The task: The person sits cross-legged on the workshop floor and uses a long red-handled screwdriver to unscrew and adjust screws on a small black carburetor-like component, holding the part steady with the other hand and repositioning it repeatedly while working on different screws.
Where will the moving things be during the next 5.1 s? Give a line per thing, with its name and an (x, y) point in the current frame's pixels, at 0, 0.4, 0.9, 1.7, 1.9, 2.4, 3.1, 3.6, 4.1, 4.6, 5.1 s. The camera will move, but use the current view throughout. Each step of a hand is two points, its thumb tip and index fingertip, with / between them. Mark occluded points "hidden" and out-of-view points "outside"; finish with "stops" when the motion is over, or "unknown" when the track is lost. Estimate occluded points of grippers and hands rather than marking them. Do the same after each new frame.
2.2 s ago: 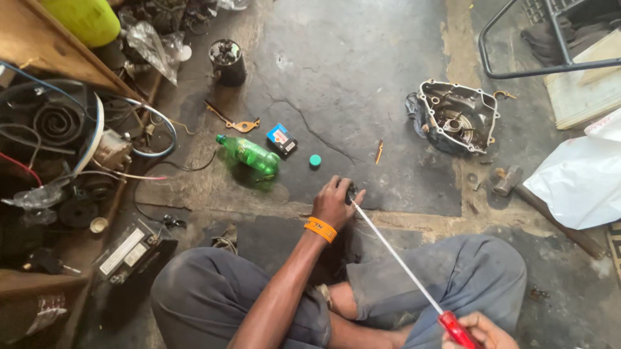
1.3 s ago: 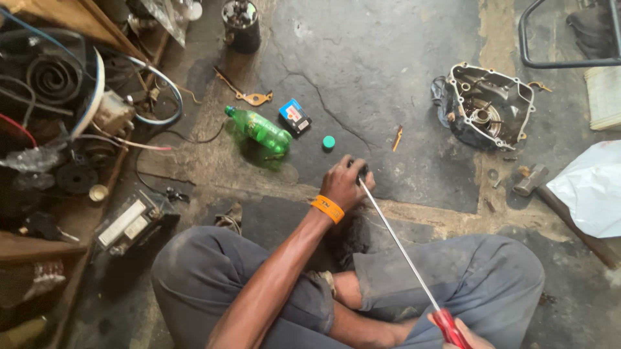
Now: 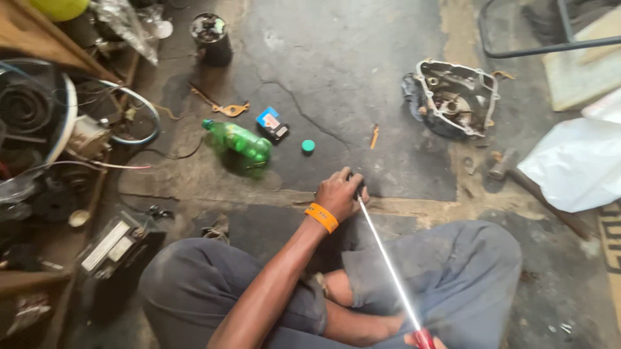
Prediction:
long red-handled screwdriver: (396, 277) (420, 271) (409, 274) (413, 255) (409, 245) (391, 258) (393, 249) (392, 251) (395, 250) (393, 250) (410, 245)
small black carburetor-like component: (356, 185) (358, 183) (357, 182) (344, 180) (328, 185) (320, 171) (320, 169) (320, 169) (320, 169) (320, 169) (325, 172)
left hand: (363, 188)/(356, 181) (367, 187)/(359, 179) (365, 186)/(358, 177) (346, 198)/(341, 151) (328, 197)/(324, 165) (323, 185)/(314, 148) (322, 187)/(315, 149) (322, 187)/(314, 149) (322, 187)/(314, 149) (322, 187)/(315, 150) (333, 163)/(317, 151)
right hand: (407, 326)/(404, 314) (457, 314)/(455, 307) (421, 336)/(429, 299) (436, 304)/(435, 279) (429, 298)/(428, 270) (423, 302)/(425, 281) (422, 298)/(426, 273) (421, 299)/(424, 274) (424, 298)/(426, 274) (423, 298)/(424, 273) (449, 288)/(452, 267)

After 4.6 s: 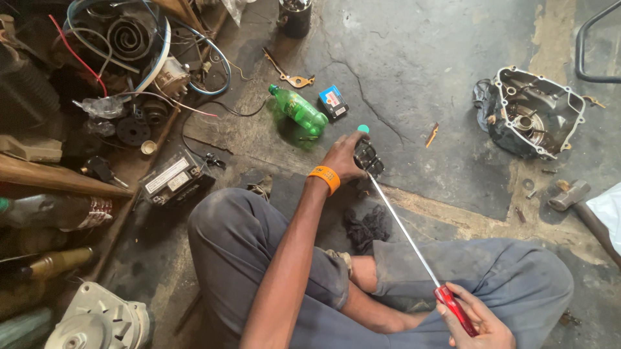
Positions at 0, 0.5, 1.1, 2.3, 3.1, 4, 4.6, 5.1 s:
long red-handled screwdriver: (421, 256) (443, 254) (460, 252) (467, 237) (475, 239) (477, 239) (481, 241) (479, 254)
small black carburetor-like component: (367, 158) (371, 162) (378, 159) (379, 159) (378, 158) (378, 159) (380, 161) (382, 165)
left hand: (364, 176)/(366, 138) (383, 154)/(368, 140) (387, 148)/(370, 142) (389, 148)/(371, 144) (388, 148)/(370, 144) (388, 148)/(370, 143) (391, 153)/(374, 146) (393, 157)/(377, 150)
right hand: (442, 311)/(449, 287) (475, 306)/(484, 285) (508, 289)/(504, 276) (532, 283)/(533, 269) (547, 279)/(537, 268) (537, 293)/(553, 270) (538, 294)/(555, 274) (531, 293)/(530, 285)

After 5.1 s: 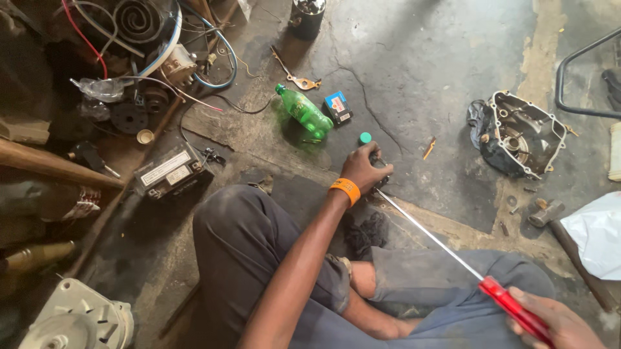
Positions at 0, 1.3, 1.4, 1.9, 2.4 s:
long red-handled screwdriver: (462, 264) (447, 268) (449, 273) (442, 265) (433, 272)
right hand: (508, 302)/(507, 295) (493, 310)/(491, 302) (487, 310)/(479, 308) (476, 313)/(489, 302) (463, 326)/(474, 310)

